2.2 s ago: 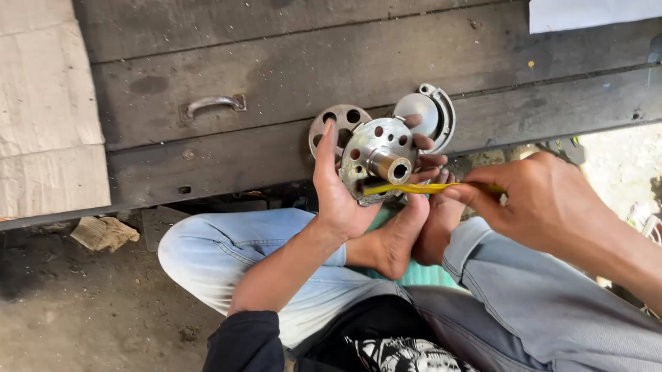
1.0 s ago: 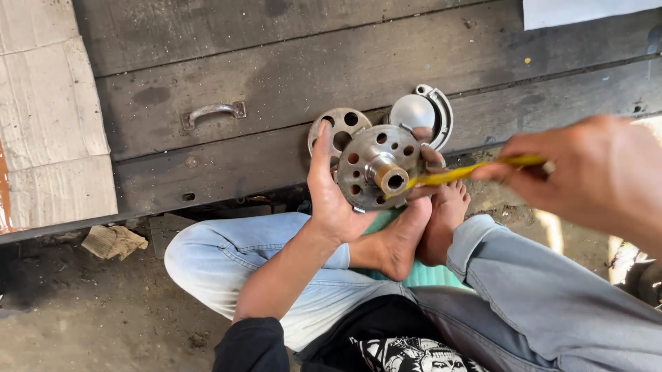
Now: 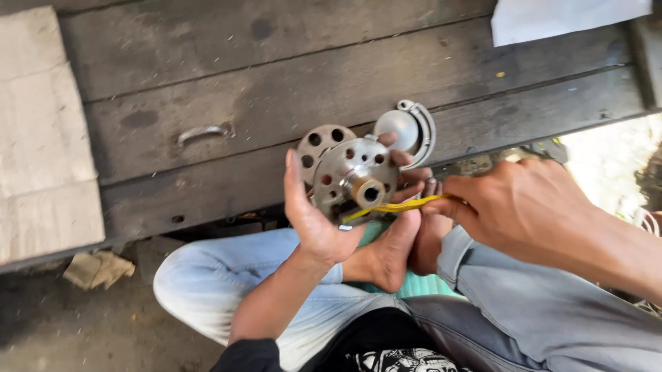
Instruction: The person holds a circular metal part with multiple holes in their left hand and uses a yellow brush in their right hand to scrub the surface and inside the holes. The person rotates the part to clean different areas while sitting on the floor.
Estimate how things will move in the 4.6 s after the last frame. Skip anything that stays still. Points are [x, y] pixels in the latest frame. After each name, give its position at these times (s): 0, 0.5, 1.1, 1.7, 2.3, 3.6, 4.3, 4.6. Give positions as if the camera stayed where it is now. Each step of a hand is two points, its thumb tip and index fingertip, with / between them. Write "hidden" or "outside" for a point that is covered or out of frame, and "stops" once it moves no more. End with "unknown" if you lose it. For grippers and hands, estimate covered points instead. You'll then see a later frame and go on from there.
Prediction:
round perforated metal plate with shaft: [356, 182] [357, 180] [366, 181] [361, 176] [363, 180] [349, 174] [354, 167] [351, 168]
yellow brush: [409, 206] [382, 207] [426, 190] [422, 191] [408, 200] [430, 179] [420, 189] [422, 191]
left hand: [292, 153]/[387, 144] [292, 154]/[382, 139] [309, 148]/[399, 142] [303, 149]/[391, 137] [314, 148]/[396, 142] [301, 136]/[382, 135] [302, 137]/[388, 132] [292, 140]/[383, 131]
right hand: [436, 206]/[466, 204] [419, 212]/[446, 215] [455, 185]/[489, 192] [439, 193]/[481, 199] [430, 202]/[463, 201] [458, 185]/[492, 187] [449, 190]/[492, 191] [445, 195]/[479, 195]

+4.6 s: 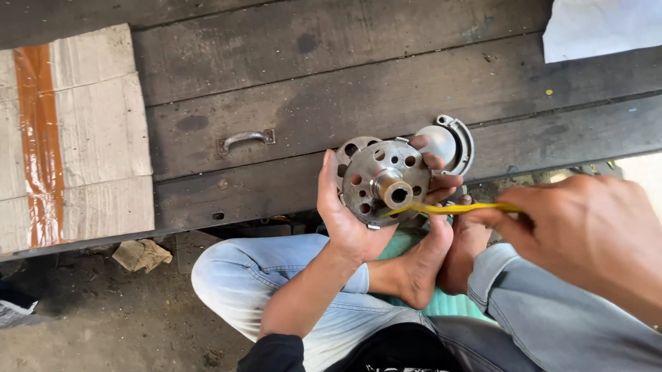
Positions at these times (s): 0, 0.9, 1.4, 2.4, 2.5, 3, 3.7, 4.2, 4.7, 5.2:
round perforated metal plate with shaft: [386, 183] [378, 135] [385, 136] [378, 143] [377, 147] [375, 146] [374, 151] [378, 156] stops
yellow brush: [455, 209] [430, 169] [437, 162] [425, 156] [437, 175] [426, 190] [432, 193] [457, 165] [464, 148] [448, 181]
left hand: [330, 153]/[420, 148] [313, 105]/[415, 93] [318, 111]/[413, 95] [322, 124]/[392, 104] [325, 128]/[391, 108] [321, 126]/[393, 107] [324, 132]/[395, 109] [329, 135]/[399, 110] stops
right hand: [481, 215]/[517, 217] [460, 176]/[490, 179] [460, 160]/[507, 178] [461, 167]/[448, 150] [477, 190]/[464, 178] [462, 210]/[457, 194] [468, 211]/[469, 200] [495, 185]/[496, 170] [512, 175]/[515, 164] [486, 209]/[484, 194]

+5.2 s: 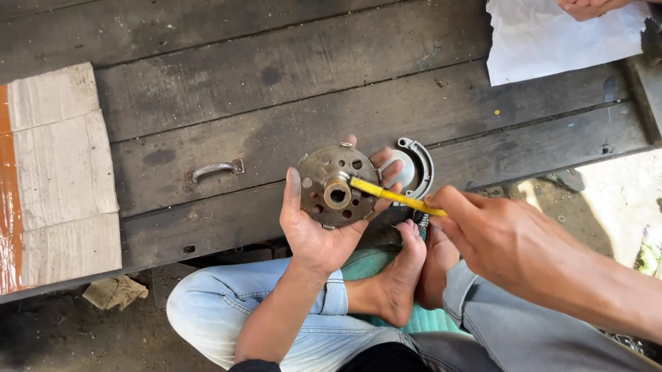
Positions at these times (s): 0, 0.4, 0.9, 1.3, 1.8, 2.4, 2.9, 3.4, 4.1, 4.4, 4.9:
round perforated metal plate with shaft: [337, 186] [336, 184] [336, 188] [340, 187] [354, 199] [367, 208] [368, 208] [364, 210] [367, 214] [369, 212] [373, 213]
yellow brush: [409, 202] [399, 191] [398, 188] [395, 189] [405, 177] [397, 203] [407, 177] [407, 185] [401, 202] [403, 206] [407, 189]
left hand: [292, 169]/[355, 144] [292, 168]/[353, 141] [290, 170]/[354, 145] [295, 168]/[360, 144] [309, 174]/[387, 160] [325, 167]/[405, 187] [339, 172]/[406, 189] [337, 169]/[403, 188] [333, 170]/[407, 196] [330, 169]/[396, 190] [326, 167]/[390, 187]
right hand: [445, 227]/[442, 212] [431, 219]/[436, 208] [433, 207]/[433, 211] [426, 214]/[430, 201] [440, 196]/[449, 188] [456, 211]/[430, 203] [440, 191]/[445, 180] [463, 187]/[434, 186] [443, 209]/[439, 196] [444, 220]/[428, 207] [444, 197]/[442, 185]

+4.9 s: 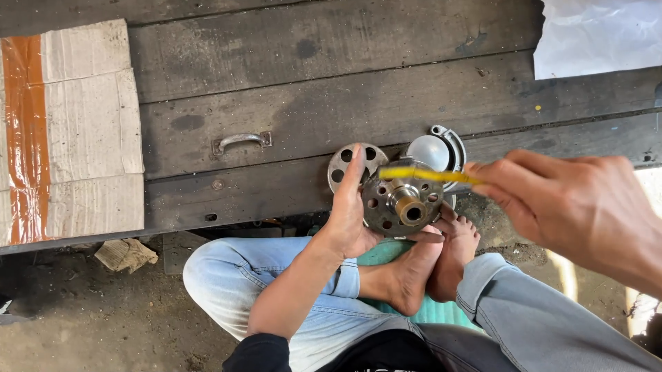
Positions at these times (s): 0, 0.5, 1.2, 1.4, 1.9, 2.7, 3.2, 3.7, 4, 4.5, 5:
yellow brush: [443, 176] [436, 184] [431, 197] [430, 194] [431, 196] [433, 183] [430, 196] [432, 199] [434, 197] [445, 191] [453, 166]
left hand: [359, 146]/[422, 173] [365, 145]/[440, 177] [377, 150]/[437, 179] [377, 151]/[436, 182] [379, 154]/[436, 187] [382, 155]/[431, 172] [387, 158]/[433, 180] [385, 158]/[435, 184] [397, 166]/[427, 183] [402, 168]/[433, 183] [399, 165]/[438, 187]
right hand: [483, 187]/[480, 174] [494, 187]/[462, 185] [487, 208]/[455, 195] [483, 194]/[452, 196] [491, 196]/[450, 195] [504, 182]/[456, 189] [495, 197]/[452, 194] [490, 208]/[459, 197] [507, 173]/[461, 189] [492, 198]/[448, 192] [484, 170]/[447, 165]

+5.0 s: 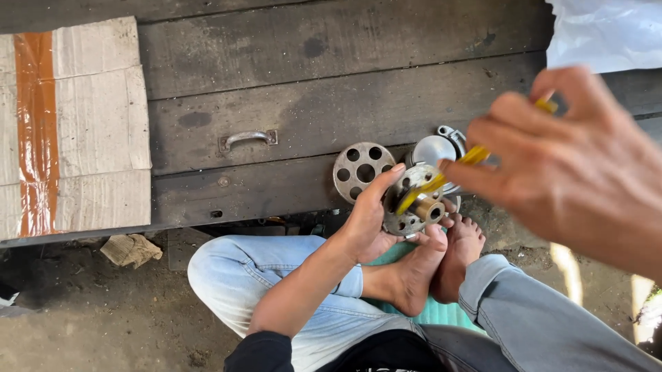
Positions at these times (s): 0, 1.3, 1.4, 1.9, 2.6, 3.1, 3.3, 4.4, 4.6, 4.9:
round perforated metal plate with shaft: [415, 200] [412, 202] [404, 194] [359, 175] [394, 186] [388, 182] [378, 177] [369, 178] [366, 179] [372, 180]
yellow brush: [460, 164] [447, 165] [444, 165] [416, 225] [446, 195] [435, 197] [426, 198] [446, 186] [442, 195] [456, 183]
left hand: [405, 164]/[444, 186] [397, 165]/[444, 187] [384, 161]/[416, 167] [320, 170]/[365, 131] [361, 161]/[402, 157] [352, 163]/[408, 142] [341, 164]/[397, 134] [327, 171]/[386, 128] [323, 177]/[382, 129] [329, 174]/[397, 131]
right hand: [492, 169]/[455, 164] [469, 159]/[459, 145] [473, 156]/[466, 146] [434, 240]/[426, 262] [473, 194]/[461, 180] [464, 193]/[454, 185] [451, 199]/[447, 191] [475, 189]/[465, 181] [478, 191]/[466, 191] [495, 183]/[479, 182]

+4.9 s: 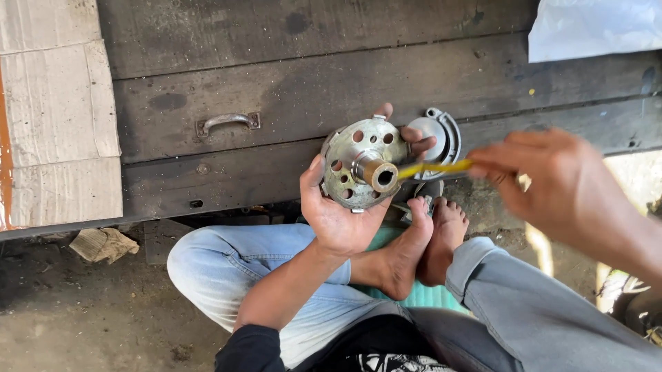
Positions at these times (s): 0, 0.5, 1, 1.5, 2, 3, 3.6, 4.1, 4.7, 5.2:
round perforated metal plate with shaft: [364, 164] [369, 166] [367, 166] [366, 166] [365, 166] [363, 164] [362, 166] [349, 166] [366, 166] [389, 177]
yellow brush: [447, 167] [445, 185] [435, 199] [433, 193] [442, 185] [438, 187] [430, 187] [417, 186] [409, 188] [450, 178]
left hand: [319, 158]/[389, 112] [325, 160]/[403, 115] [320, 158]/[398, 118] [321, 159]/[393, 113] [316, 162]/[387, 112] [317, 158]/[386, 110] [320, 162]/[374, 114] [304, 161]/[358, 116] [330, 147]/[387, 120] [358, 153]/[398, 152]
right hand: [487, 166]/[470, 166] [492, 181]/[465, 179] [469, 199]/[456, 186] [468, 195]/[457, 181] [496, 181]/[469, 181] [490, 186]/[465, 181] [455, 192]/[446, 189] [442, 191]/[438, 195] [436, 188]/[438, 199] [479, 173]/[467, 162]

